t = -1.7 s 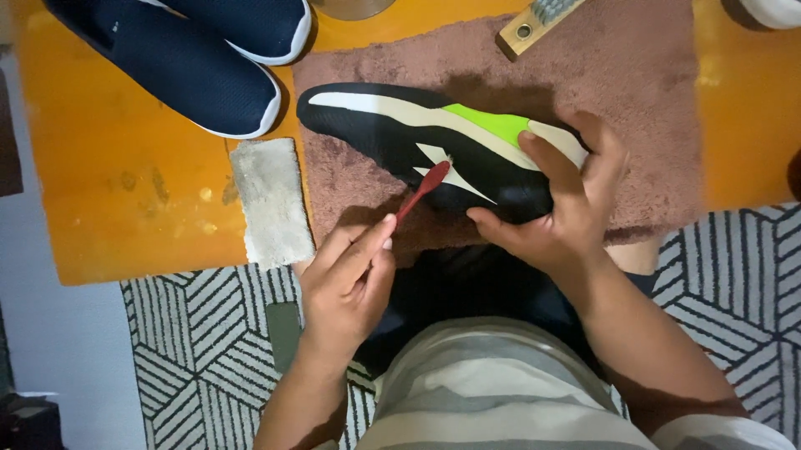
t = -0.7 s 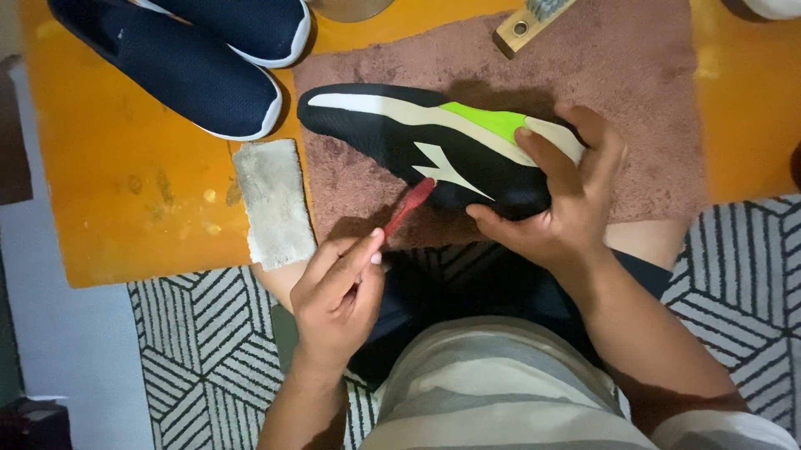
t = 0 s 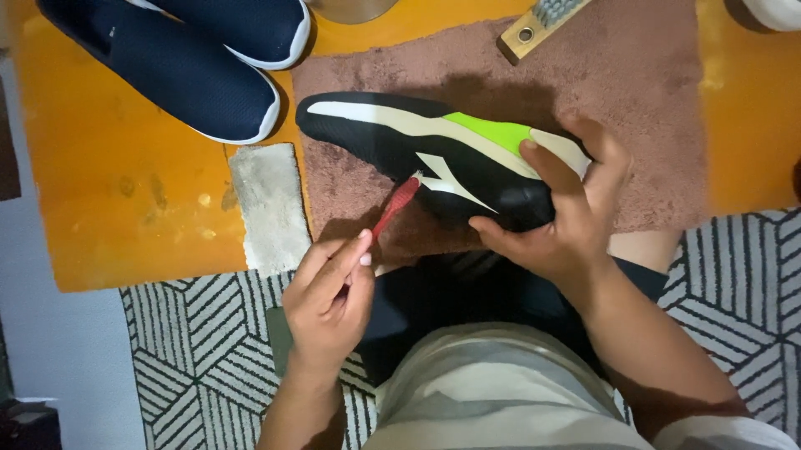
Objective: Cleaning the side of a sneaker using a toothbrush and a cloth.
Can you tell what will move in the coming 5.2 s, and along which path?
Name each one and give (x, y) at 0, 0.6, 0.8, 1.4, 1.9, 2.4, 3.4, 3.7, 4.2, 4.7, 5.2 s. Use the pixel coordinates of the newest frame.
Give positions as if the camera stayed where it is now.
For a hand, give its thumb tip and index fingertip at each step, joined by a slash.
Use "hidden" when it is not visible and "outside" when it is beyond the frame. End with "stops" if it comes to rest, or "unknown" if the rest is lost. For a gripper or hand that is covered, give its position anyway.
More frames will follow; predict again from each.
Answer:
red toothbrush: (379, 226) (391, 199) (422, 215) (435, 218) (421, 210) (413, 200) (432, 221) (433, 221) (426, 213) (452, 229) (429, 214)
left hand: (362, 254)/(367, 233) (378, 234)/(376, 214) (395, 240)/(399, 222) (400, 239)/(412, 227) (395, 241)/(404, 221) (393, 234)/(394, 213) (398, 245)/(409, 227) (408, 247)/(414, 228) (402, 245)/(415, 235) (420, 255)/(431, 234) (404, 242)/(412, 226)

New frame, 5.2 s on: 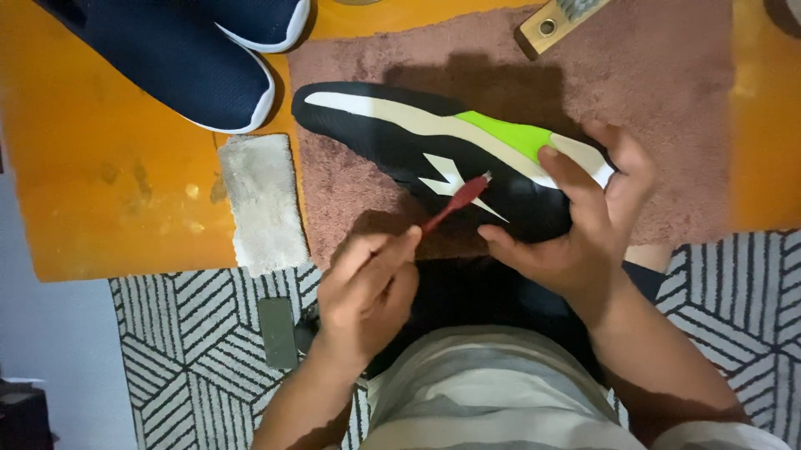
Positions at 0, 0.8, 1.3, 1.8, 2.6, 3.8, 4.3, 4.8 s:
red toothbrush: (433, 222) (422, 223) (415, 218) (422, 238) (424, 258) (401, 227) (400, 224) (396, 218)
left hand: (405, 251)/(415, 235) (393, 244)/(399, 231) (395, 244)/(402, 231) (388, 252)/(404, 244) (401, 272)/(408, 259) (386, 253)/(387, 239) (385, 253)/(385, 238) (385, 250)/(380, 236)
right hand: (484, 225)/(544, 152) (501, 213)/(553, 143) (494, 209)/(551, 144) (494, 209)/(553, 137) (496, 205)/(553, 136) (498, 209)/(555, 139) stops

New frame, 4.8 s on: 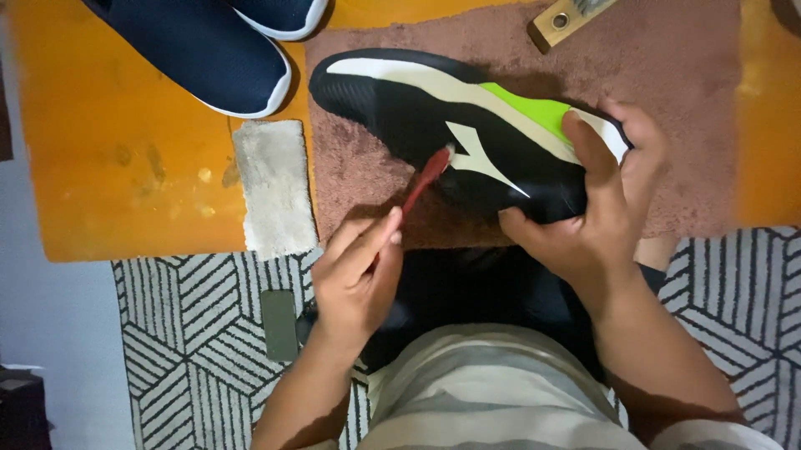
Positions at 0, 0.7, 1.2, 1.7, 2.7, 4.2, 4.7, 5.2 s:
red toothbrush: (408, 204) (409, 225) (399, 189) (407, 171) (401, 188) (420, 212) (435, 209) (453, 212)
left hand: (395, 237)/(392, 219) (397, 247)/(397, 230) (386, 220)/(386, 198) (384, 208)/(389, 182) (386, 220)/(388, 198) (399, 236)/(405, 217) (410, 238)/(416, 217) (424, 240)/(431, 222)

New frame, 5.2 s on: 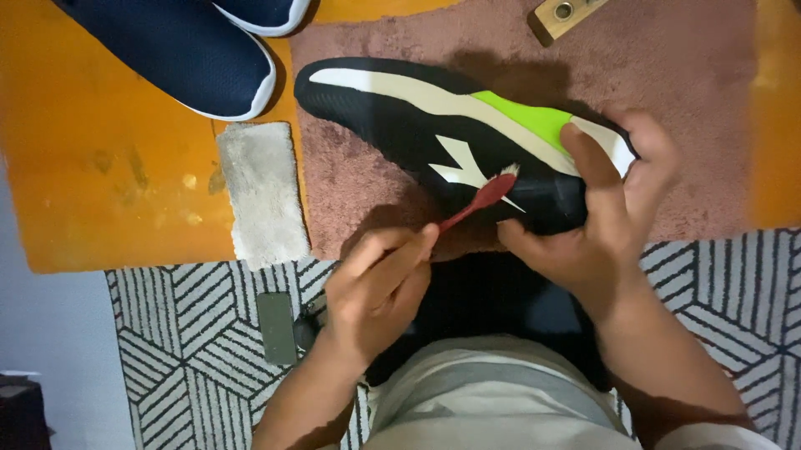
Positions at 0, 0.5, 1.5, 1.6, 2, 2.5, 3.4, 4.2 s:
black sneaker with lime and white sole: (469, 138) (468, 146) stops
red toothbrush: (451, 221) (461, 235) (429, 216) (445, 224) (457, 225) (434, 208) (463, 236) (463, 239)
left hand: (420, 250)/(428, 232) (432, 262)/(437, 244) (408, 257)/(411, 235) (411, 262)/(421, 238) (420, 259)/(433, 238) (412, 245)/(419, 223) (426, 261)/(440, 242) (431, 263)/(442, 247)
right hand: (505, 207)/(571, 134) (501, 211)/(564, 142) stops

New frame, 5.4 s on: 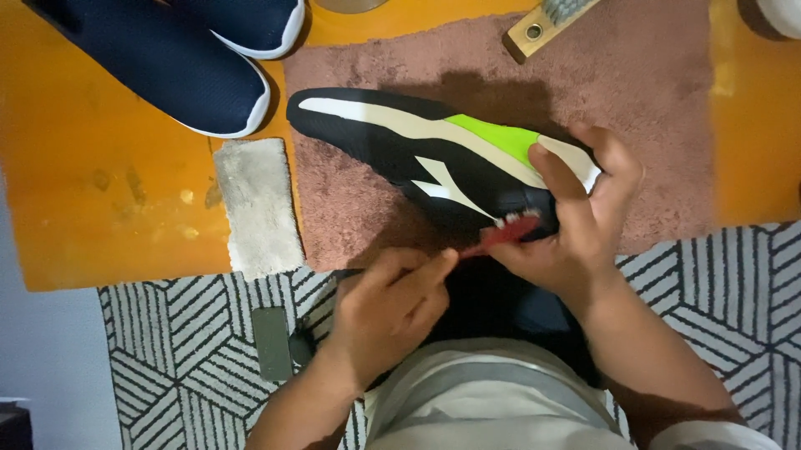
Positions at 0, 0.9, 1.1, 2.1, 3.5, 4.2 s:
red toothbrush: (467, 252) (492, 260) (478, 251) (443, 230) (476, 249) (431, 235)
left hand: (434, 276)/(449, 256) (452, 282)/(470, 264) (446, 277)/(464, 256) (420, 254)/(426, 242) (437, 273)/(452, 255) (397, 256)/(403, 241)
right hand: (485, 221)/(536, 152) (534, 170)/(571, 122) (490, 228)/(589, 137) (510, 211)/(586, 132) (497, 222)/(559, 137) (502, 215)/(554, 141)

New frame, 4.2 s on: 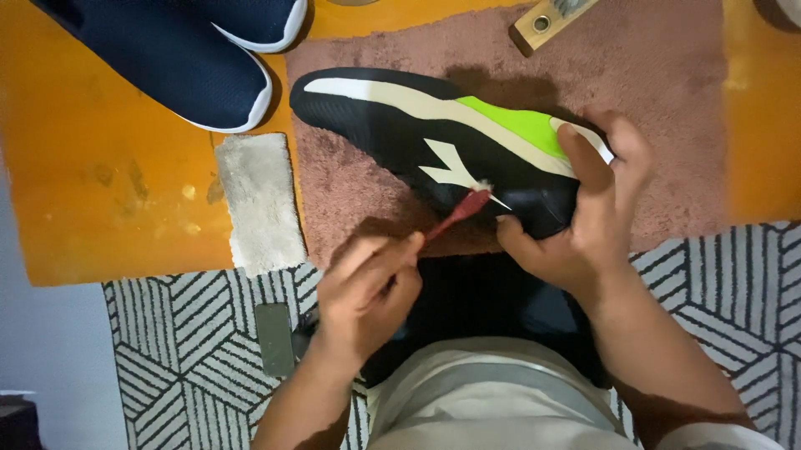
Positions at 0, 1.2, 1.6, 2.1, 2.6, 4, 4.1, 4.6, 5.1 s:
red toothbrush: (434, 233) (421, 211) (275, 172) (309, 190) (317, 193) stops
small gray-white cloth: (262, 202) (262, 202) (262, 202) (262, 202) (251, 187) (453, 185) (444, 201) (525, 180) (488, 219)
left hand: (400, 254)/(406, 238) (391, 243)/(393, 224) (284, 222)/(253, 190) (312, 205)/(301, 178) (291, 197)/(247, 167) (453, 240)/(451, 177) (441, 254)/(442, 192) (512, 240)/(536, 181) (476, 267)/(495, 221)
right hand: (507, 212)/(563, 136) (502, 216)/(558, 145) (516, 207)/(566, 127) (515, 210)/(566, 127) (518, 209)/(569, 125) (526, 204)/(549, 140) (525, 203)/(549, 139) (517, 203)/(550, 138) (506, 204)/(550, 137)

